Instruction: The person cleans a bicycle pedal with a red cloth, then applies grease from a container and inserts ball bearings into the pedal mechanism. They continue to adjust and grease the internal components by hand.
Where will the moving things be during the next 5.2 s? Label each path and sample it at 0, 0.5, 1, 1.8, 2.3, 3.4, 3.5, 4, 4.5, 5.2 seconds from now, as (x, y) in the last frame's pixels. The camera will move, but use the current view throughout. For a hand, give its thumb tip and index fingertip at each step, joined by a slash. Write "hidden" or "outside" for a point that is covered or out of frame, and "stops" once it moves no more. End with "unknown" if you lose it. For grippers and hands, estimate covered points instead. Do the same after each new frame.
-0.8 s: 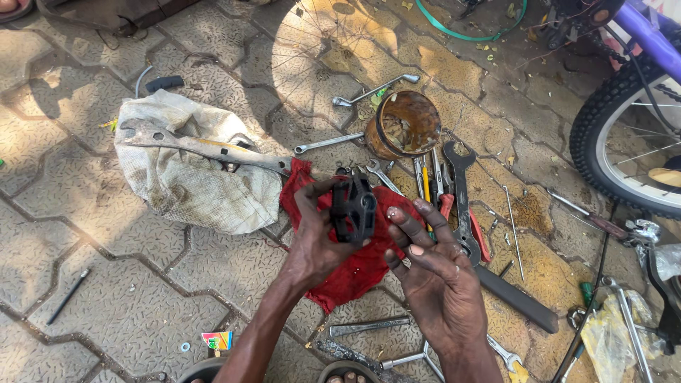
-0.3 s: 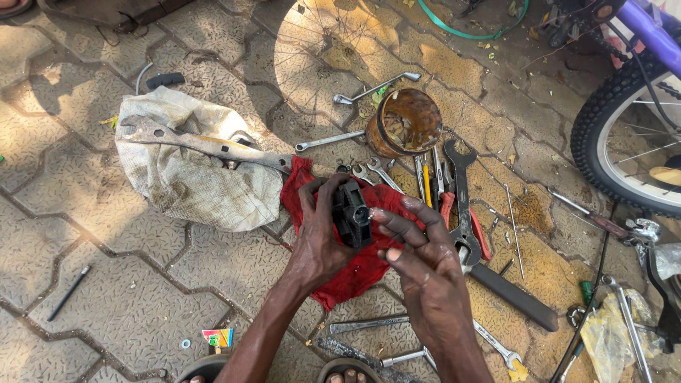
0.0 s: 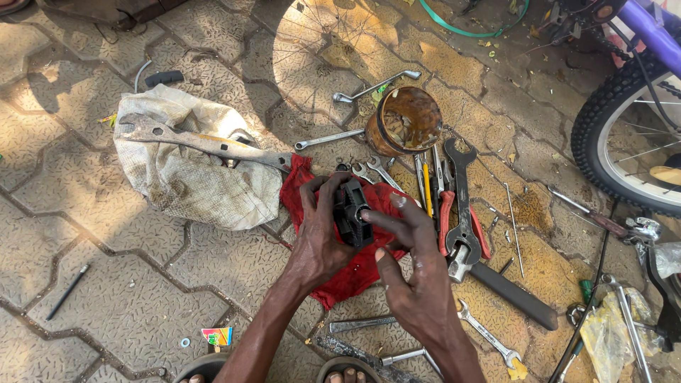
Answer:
black bicycle pedal: (354, 213) (355, 216) (316, 194) (326, 207) (344, 216) stops
left hand: (367, 237)/(345, 171) (364, 244)/(350, 175) (367, 229)/(303, 179) (356, 229)/(309, 178) (368, 238)/(324, 182) (360, 234)/(322, 180) (361, 234)/(320, 181) (368, 234)/(319, 180) (364, 235)/(321, 181) (366, 238)/(326, 181)
right hand: (379, 255)/(398, 198) (385, 252)/(381, 196) (402, 286)/(405, 227) (396, 274)/(407, 237) (382, 263)/(400, 214) (377, 266)/(395, 207) (372, 260)/(386, 202) (381, 261)/(403, 200) (376, 261)/(388, 201) (381, 261)/(398, 198)

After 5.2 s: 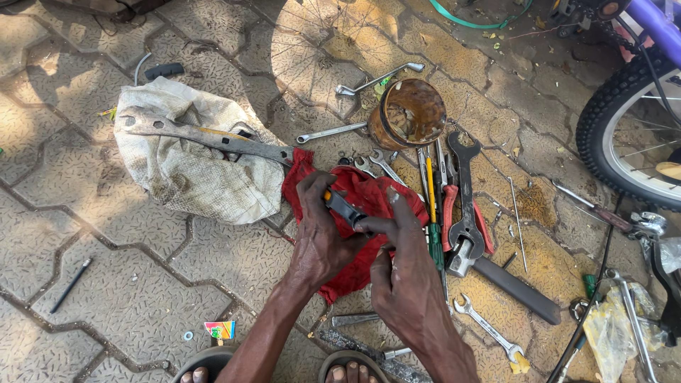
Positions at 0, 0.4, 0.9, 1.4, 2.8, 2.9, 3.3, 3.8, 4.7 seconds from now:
black bicycle pedal: (345, 211) (345, 210) (352, 211) (354, 214) (352, 213) (353, 213) (360, 216) (361, 220) (354, 212)
left hand: (369, 234)/(329, 175) (368, 238)/(330, 176) (371, 237)/(334, 170) (367, 240)/(341, 174) (372, 239)/(340, 173) (374, 244)/(342, 174) (372, 251)/(352, 176) (370, 260)/(356, 178) (371, 241)/(341, 173)
right hand: (384, 257)/(401, 193) (381, 256)/(389, 193) (393, 248)/(410, 186) (388, 255)/(390, 189) (388, 256)/(399, 193) (389, 259)/(391, 192) (395, 250)/(410, 190) (405, 252)/(399, 193) (396, 252)/(419, 191)

